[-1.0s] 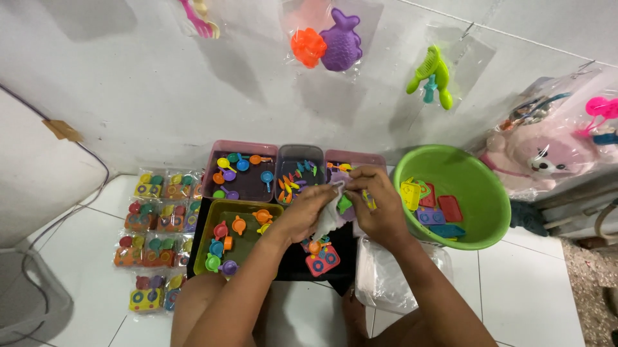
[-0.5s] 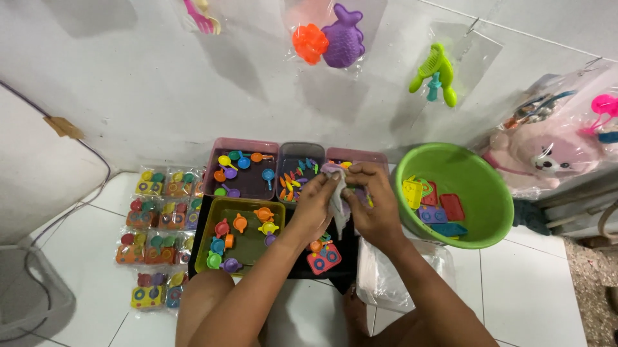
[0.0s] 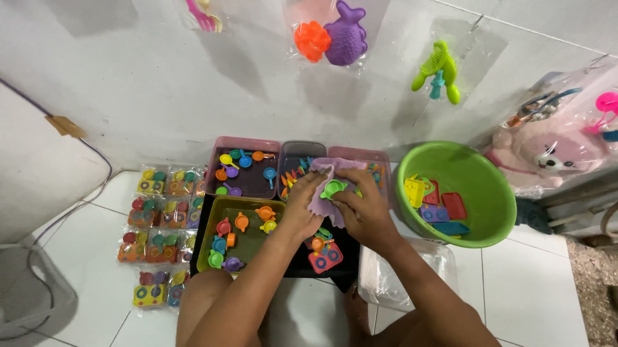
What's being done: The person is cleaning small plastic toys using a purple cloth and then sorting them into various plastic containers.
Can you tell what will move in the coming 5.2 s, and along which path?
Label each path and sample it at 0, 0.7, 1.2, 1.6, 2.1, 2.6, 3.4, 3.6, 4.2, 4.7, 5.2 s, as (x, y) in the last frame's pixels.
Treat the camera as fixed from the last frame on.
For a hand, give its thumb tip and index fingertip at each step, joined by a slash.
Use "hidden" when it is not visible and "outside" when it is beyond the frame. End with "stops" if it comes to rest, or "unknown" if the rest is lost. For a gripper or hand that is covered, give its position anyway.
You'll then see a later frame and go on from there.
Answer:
purple cleaning cloth: (333, 188) (329, 194) (334, 193) (331, 197) (331, 190) (333, 190) (331, 194) (349, 177) (337, 198) (340, 202) (335, 202)
small green toy cup: (333, 189) (344, 195) (351, 190) (346, 195) (346, 190) (347, 191) (346, 194) (343, 204) (349, 198) (347, 195) (345, 193)
left hand: (325, 173)/(322, 178) (340, 190)/(337, 196) (340, 186)/(339, 190) (337, 193)/(337, 191) (339, 188)/(340, 183) (336, 191)/(337, 193) (336, 193)/(334, 198) (334, 195)/(343, 192) (340, 191)/(341, 194) (341, 195)/(339, 193) (334, 191)/(336, 188)
right hand: (334, 197)/(332, 199) (341, 202)/(338, 186) (344, 200)/(350, 180) (342, 203)/(343, 185) (342, 197)/(345, 180) (343, 199)/(354, 180) (346, 198)/(346, 189) (348, 192)/(345, 205) (350, 191)/(350, 186) stops

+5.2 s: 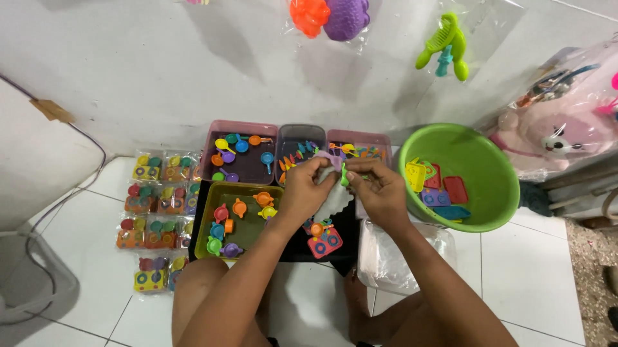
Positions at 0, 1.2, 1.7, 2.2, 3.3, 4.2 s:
purple cleaning cloth: (332, 186) (332, 188) (335, 182) (276, 157) (248, 246) (248, 246)
small green toy cup: (344, 176) (345, 178) (344, 170) (333, 215) stops
left hand: (332, 175)/(334, 171) (337, 171)/(331, 163) (330, 162)/(332, 162) (217, 148)/(255, 134) (259, 205)/(252, 191) (307, 218)/(304, 191)
right hand: (347, 174)/(346, 167) (342, 179)/(340, 166) (349, 176)/(341, 156) (331, 223)/(331, 209) (384, 247)/(391, 234) (401, 223)/(401, 226)

